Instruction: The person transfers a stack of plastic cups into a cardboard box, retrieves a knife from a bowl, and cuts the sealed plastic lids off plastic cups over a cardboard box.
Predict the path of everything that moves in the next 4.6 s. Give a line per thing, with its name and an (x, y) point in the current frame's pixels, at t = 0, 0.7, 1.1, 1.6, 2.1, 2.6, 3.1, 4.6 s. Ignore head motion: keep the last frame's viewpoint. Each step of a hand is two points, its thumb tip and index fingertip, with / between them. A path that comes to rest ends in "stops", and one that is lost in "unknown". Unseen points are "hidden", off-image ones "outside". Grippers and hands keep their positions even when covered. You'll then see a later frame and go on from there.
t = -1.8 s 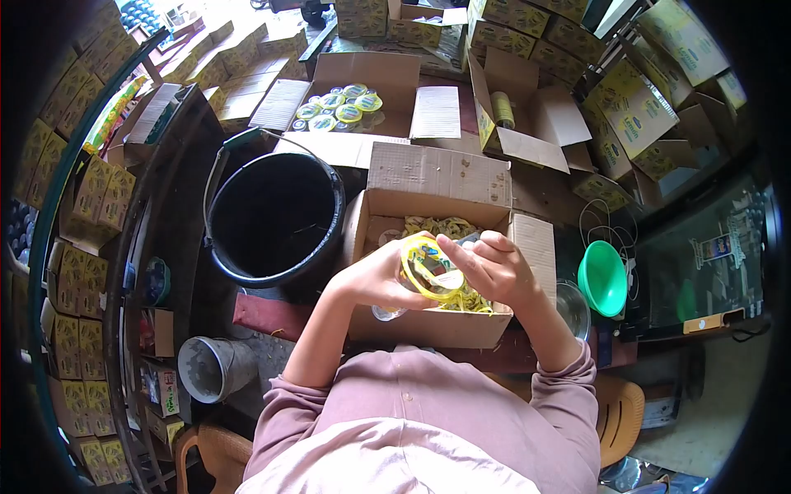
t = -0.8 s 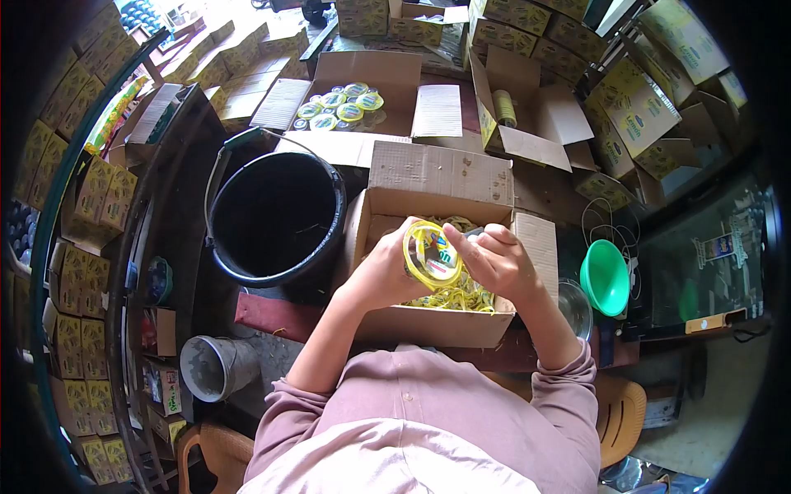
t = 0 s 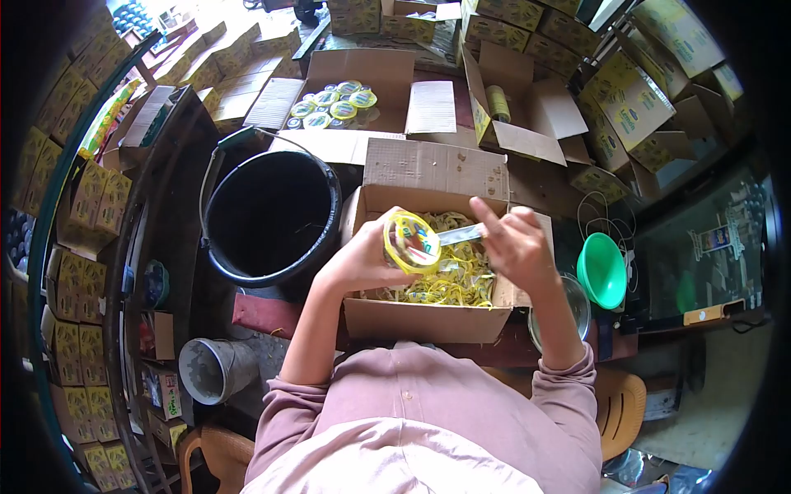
clear plastic cup with yellow rim: (409, 243) (428, 263) (418, 264) (406, 252) (393, 267) (387, 259) (403, 250) (419, 252)
small metal knife: (462, 233) (523, 278) (524, 272) (524, 272) (524, 272) (524, 272) (524, 272) (531, 300)
printed plastic lid film: (414, 241) (429, 261) (440, 260) (431, 253) (466, 228) hidden hidden hidden
left hand: (421, 275)/(418, 235) (434, 285)/(430, 233) (418, 281)/(417, 235) (418, 264)/(415, 223) (407, 295)/(411, 252) (404, 295)/(408, 241) (422, 285)/(418, 229) (441, 277)/(429, 238)
right hand: (494, 232)/(475, 200) (518, 280)/(538, 260) (437, 255)/(440, 242) (435, 260)/(441, 261) (469, 233)/(466, 229) (472, 238)/(471, 220) (490, 282)/(502, 248) (523, 323)/(523, 319)

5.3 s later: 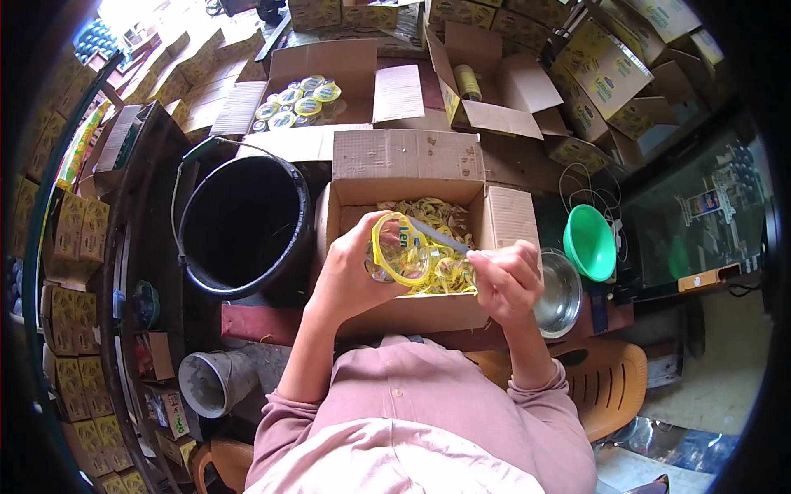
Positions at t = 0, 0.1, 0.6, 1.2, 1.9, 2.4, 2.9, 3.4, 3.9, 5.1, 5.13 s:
clear plastic cup with yellow rim: (397, 251) (394, 250) (397, 252) (399, 249) (397, 268) (397, 274) (401, 238) (400, 240) (406, 248) (397, 261) (397, 261)
small metal knife: (441, 238) (429, 248) (416, 257) (422, 252) (419, 257) (416, 266) (427, 244) (422, 240) (417, 245) (402, 255) (402, 256)
left hand: (414, 278)/(397, 219) (412, 278)/(395, 219) (415, 281)/(398, 222) (416, 278)/(400, 228) (419, 291)/(414, 250) (420, 296)/(419, 252) (416, 264)/(396, 218) (415, 266)/(398, 224) (418, 271)/(404, 231) (418, 283)/(414, 246) (417, 283)/(414, 246)
right hand: (474, 264)/(468, 257) (468, 268)/(460, 260) (454, 266)/(445, 255) (449, 266)/(440, 255) (446, 260)/(430, 241) (443, 264)/(431, 234) (450, 251)/(437, 216) (447, 252)/(431, 217) (446, 255)/(428, 222) (439, 254)/(421, 226) (439, 256)/(422, 225)

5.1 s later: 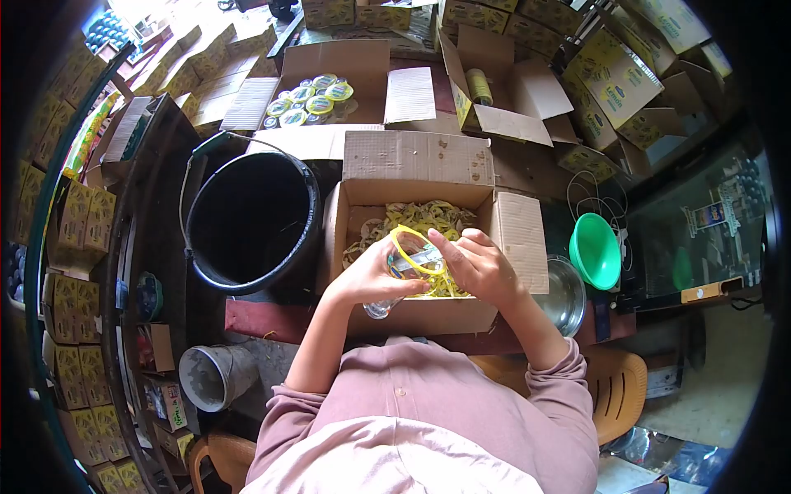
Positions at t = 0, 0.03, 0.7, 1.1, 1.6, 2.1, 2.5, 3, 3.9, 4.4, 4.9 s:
clear plastic cup with yellow rim: (407, 263) (407, 263) (406, 260) (411, 267) (407, 269) (408, 267) (420, 254) (407, 248) (399, 252) (408, 261) (409, 265)
small metal knife: (420, 259) (420, 260) (432, 253) (426, 259) (432, 258) (475, 234) (502, 253) (456, 232) (436, 226) stops
left hand: (426, 286)/(423, 248) (426, 286)/(424, 249) (423, 286)/(421, 246) (427, 292)/(427, 250) (424, 294)/(428, 255) (420, 305)/(431, 251) (434, 287)/(424, 227) (422, 280)/(403, 221) (420, 282)/(399, 226) (422, 293)/(409, 233) (418, 298)/(413, 238)
right hand: (449, 258)/(433, 229) (449, 260)/(433, 228) (460, 252)/(447, 215) (453, 255)/(441, 218) (459, 252)/(445, 220) (500, 243)/(511, 208) (489, 276)/(499, 263) (451, 254)/(460, 242) (439, 250)/(441, 239) stops

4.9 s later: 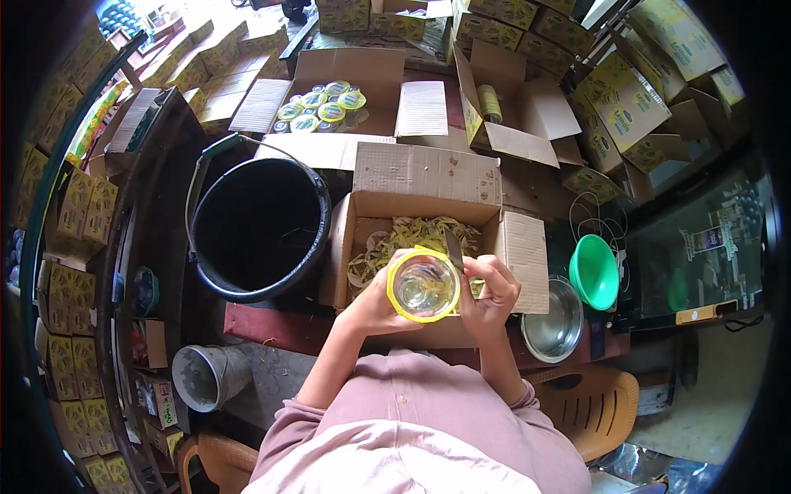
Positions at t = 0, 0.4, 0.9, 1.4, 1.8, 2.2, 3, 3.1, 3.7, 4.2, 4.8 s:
clear plastic cup with yellow rim: (423, 285) (413, 279) (412, 282) (420, 290) (415, 270) (426, 271) (425, 279) (422, 276) (434, 288) (424, 264) (428, 273)
small metal knife: (455, 251) (451, 261) (448, 258) (448, 256) (451, 252) (462, 247) (460, 252) (459, 254) (464, 251) (462, 265) (464, 254)
left hand: (429, 317)/(428, 260) (423, 313)/(422, 256) (419, 318)/(423, 260) (417, 322)/(428, 268) (435, 298)/(405, 241) (438, 300)/(423, 244) (437, 308)/(427, 249) (435, 308)/(427, 249) (439, 321)/(440, 260) (440, 296)/(428, 237) (439, 302)/(437, 254)

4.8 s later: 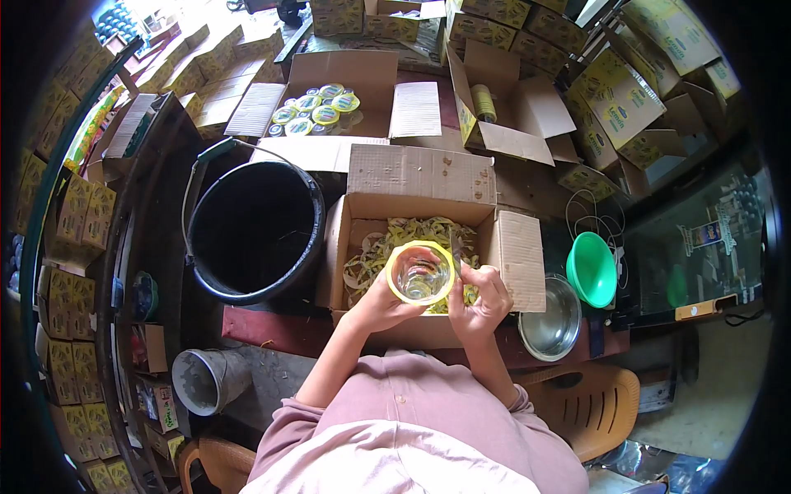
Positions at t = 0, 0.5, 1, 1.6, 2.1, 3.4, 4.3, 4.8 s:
clear plastic cup with yellow rim: (420, 273) (421, 278) (426, 287) (422, 267) (426, 277) (427, 278) (419, 271) (431, 285)
left hand: (432, 301)/(429, 253) (429, 311)/(433, 259) (427, 316)/(440, 268) (439, 296)/(422, 247) (436, 303)/(431, 254) (435, 304)/(428, 253) (436, 302)/(423, 247) (437, 316)/(435, 259)

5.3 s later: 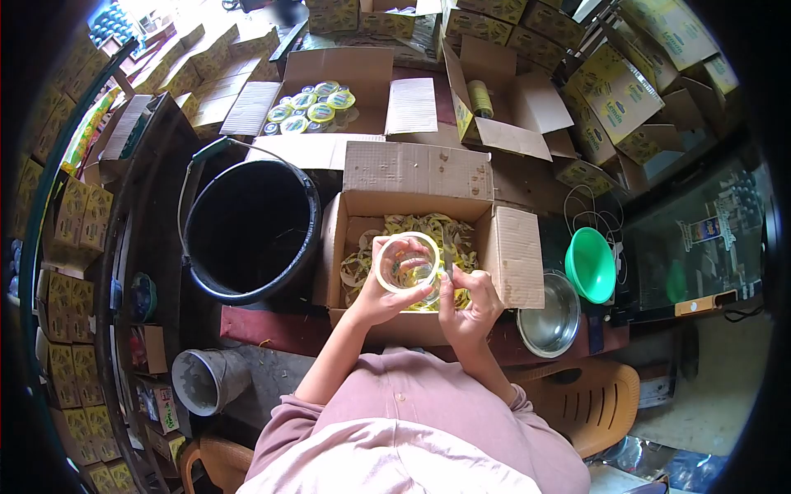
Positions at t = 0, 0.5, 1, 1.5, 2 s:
clear plastic cup with yellow rim: (408, 263) (412, 267) (418, 269) (417, 271) (424, 280)
left hand: (432, 292)/(410, 245) (432, 296)/(418, 243) (438, 297)/(422, 246) (434, 300)/(422, 248) (433, 307)/(427, 256)

